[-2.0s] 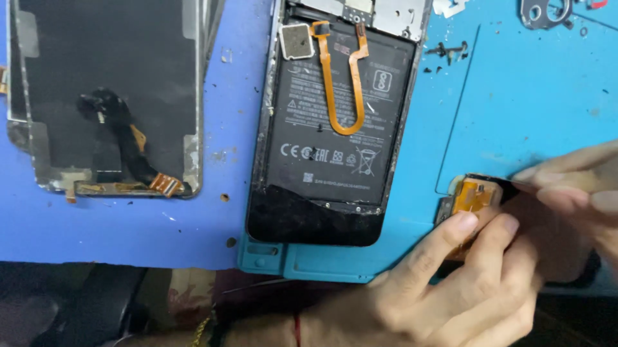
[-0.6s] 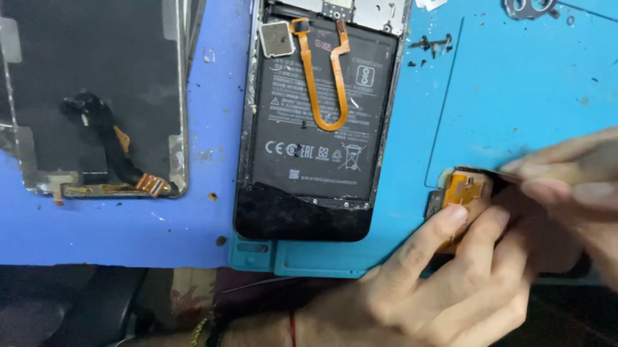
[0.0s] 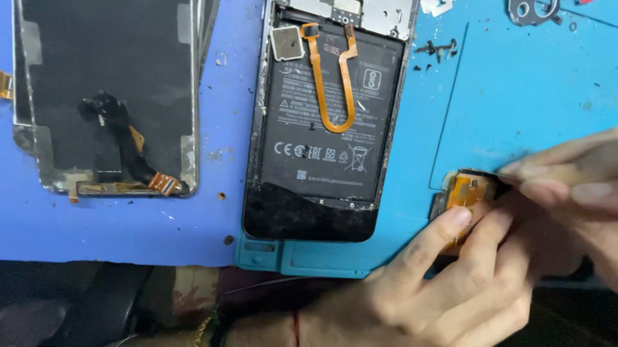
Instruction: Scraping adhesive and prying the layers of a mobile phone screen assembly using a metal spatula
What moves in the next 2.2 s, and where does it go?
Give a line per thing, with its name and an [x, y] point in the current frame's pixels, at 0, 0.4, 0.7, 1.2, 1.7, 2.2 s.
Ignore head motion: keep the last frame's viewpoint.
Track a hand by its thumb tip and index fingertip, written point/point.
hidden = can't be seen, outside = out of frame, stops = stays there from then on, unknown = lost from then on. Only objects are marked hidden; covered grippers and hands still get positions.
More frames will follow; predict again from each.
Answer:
metal spatula: [508, 179] [504, 179] [488, 180] [514, 181] [513, 182] [486, 179]
left hand: [521, 283]/[526, 253] [529, 285]/[536, 246] [519, 278]/[532, 249] [520, 281]/[527, 249] [524, 274]/[533, 253] [520, 275]/[536, 251]
right hand: [511, 187]/[512, 189] [519, 191]/[505, 190] [519, 177]/[503, 187] [539, 188]/[517, 185] [546, 202]/[545, 191] [518, 183]/[526, 198]

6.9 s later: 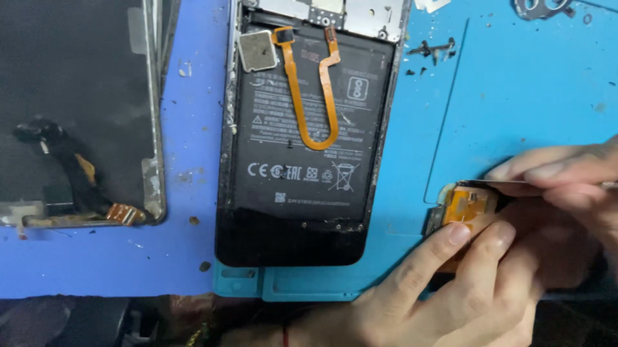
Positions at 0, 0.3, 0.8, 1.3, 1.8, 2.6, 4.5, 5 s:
metal spatula: [521, 186] [515, 188] [509, 181] [526, 185] [540, 191] [523, 189] hidden hidden
left hand: [531, 277]/[532, 258] [528, 293]/[525, 264] [530, 288]/[535, 264] [536, 288]/[540, 269] [538, 279]/[545, 259] [529, 292]/[527, 265] [557, 334]/[589, 310] outside
right hand: [565, 194]/[533, 185] [564, 197]/[533, 185] [549, 188]/[522, 185] [580, 188]/[555, 184] [559, 191]/[501, 208] [574, 199]/[534, 189] unknown

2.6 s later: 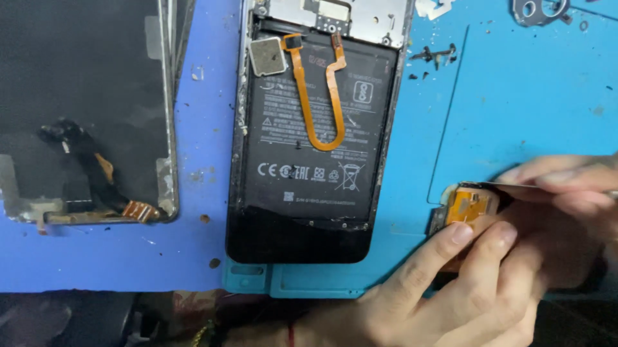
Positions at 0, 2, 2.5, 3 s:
metal spatula: [529, 189] hidden hidden [603, 171]
left hand: [534, 288]/[532, 261] [562, 331]/[594, 306] outside [499, 313]/[506, 311]

